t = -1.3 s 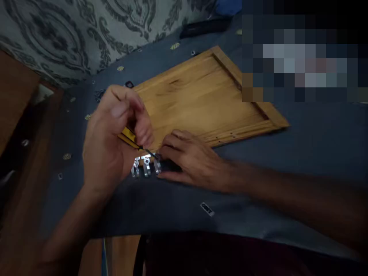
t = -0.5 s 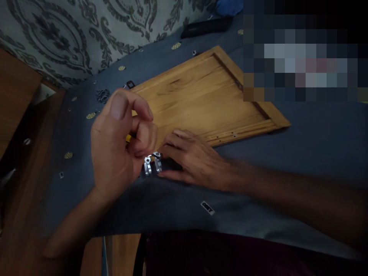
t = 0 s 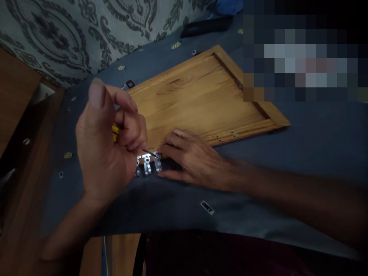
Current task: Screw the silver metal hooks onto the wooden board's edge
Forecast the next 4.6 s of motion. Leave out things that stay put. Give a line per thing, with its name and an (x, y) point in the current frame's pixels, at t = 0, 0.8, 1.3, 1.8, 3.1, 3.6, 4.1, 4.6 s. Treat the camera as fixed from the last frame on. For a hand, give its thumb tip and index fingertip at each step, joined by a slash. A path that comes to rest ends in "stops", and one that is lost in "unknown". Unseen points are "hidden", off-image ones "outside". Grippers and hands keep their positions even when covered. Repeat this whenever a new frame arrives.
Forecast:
yellow and black screwdriver: (120, 136) (129, 146) (130, 152) (149, 158) (147, 155) (121, 132) (117, 132) (121, 136)
left hand: (71, 38)/(133, 115) (107, 61)/(136, 120) (133, 73)/(141, 131) unknown

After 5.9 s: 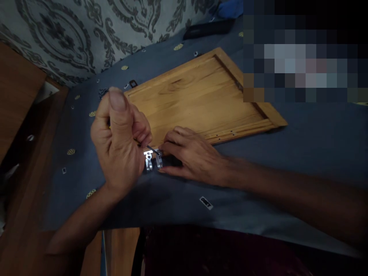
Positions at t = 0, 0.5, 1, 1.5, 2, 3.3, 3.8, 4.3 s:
yellow and black screwdriver: (139, 142) (119, 142) (127, 143) (131, 144) (138, 142) (106, 142) (119, 138) (127, 133)
left hand: (124, 68)/(132, 129) (45, 61)/(105, 129) (76, 69)/(121, 134) (97, 71)/(128, 136) (132, 83)/(124, 131) (79, 65)/(106, 129) (87, 90)/(127, 124) (116, 94)/(146, 107)
right hand: (156, 172)/(161, 154) (157, 171)/(161, 153) (157, 172)/(160, 153) (157, 171)/(160, 152) (157, 172)/(161, 152) (156, 172)/(157, 148) (162, 142)/(159, 138) (149, 134)/(143, 127)

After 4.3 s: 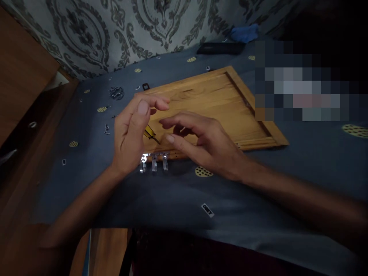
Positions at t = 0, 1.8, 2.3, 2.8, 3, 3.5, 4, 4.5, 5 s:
yellow and black screwdriver: (149, 132) (177, 126) (179, 127) (178, 126) (178, 125) (185, 120) stops
silver metal hook: hidden hidden hidden hidden (112, 98) (115, 102) (134, 112) (141, 118) (154, 125)
left hand: (149, 95)/(171, 110) (108, 88)/(109, 85) (115, 99)/(113, 95) (113, 94)/(110, 90) (110, 94)/(108, 91) (108, 99)/(109, 101) (131, 107)/(129, 108) (137, 112)/(139, 113) (148, 119)/(152, 120)
right hand: (165, 136)/(158, 129) (176, 127)/(180, 126) (180, 125)/(181, 125) (178, 126)/(181, 126) (177, 125)/(180, 125) (186, 111)/(194, 113) (188, 116)/(198, 103) (182, 127)/(179, 127) (175, 140)/(167, 135)

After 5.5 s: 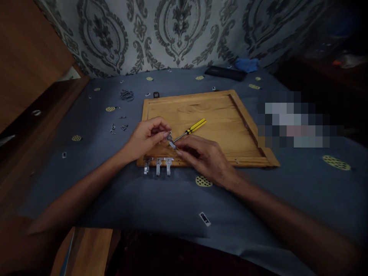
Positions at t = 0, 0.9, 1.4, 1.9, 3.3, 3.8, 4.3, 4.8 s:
silver metal hook: (171, 141) (179, 147) (178, 144) (180, 158) (181, 167) stops
left hand: (171, 134)/(170, 131) (183, 159)/(181, 143) (180, 156)/(183, 140) (179, 166)/(185, 139) (176, 171)/(186, 140) (180, 173)/(188, 140) (179, 174)/(187, 144) (179, 176)/(188, 144)
right hand: (177, 150)/(174, 149) (176, 156)/(185, 161) (176, 153)/(181, 159) (186, 144)/(195, 159) unknown

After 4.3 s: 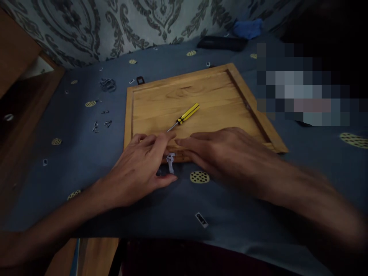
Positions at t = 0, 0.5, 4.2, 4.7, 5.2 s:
right hand: (192, 154)/(179, 157) (192, 158)/(187, 164) (185, 179)/(173, 172) unknown

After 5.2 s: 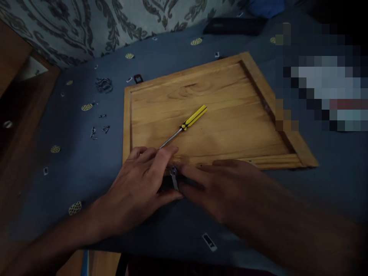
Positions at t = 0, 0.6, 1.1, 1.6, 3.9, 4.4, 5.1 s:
left hand: (178, 188)/(179, 151) (176, 191)/(178, 144) (173, 185)/(178, 148) stops

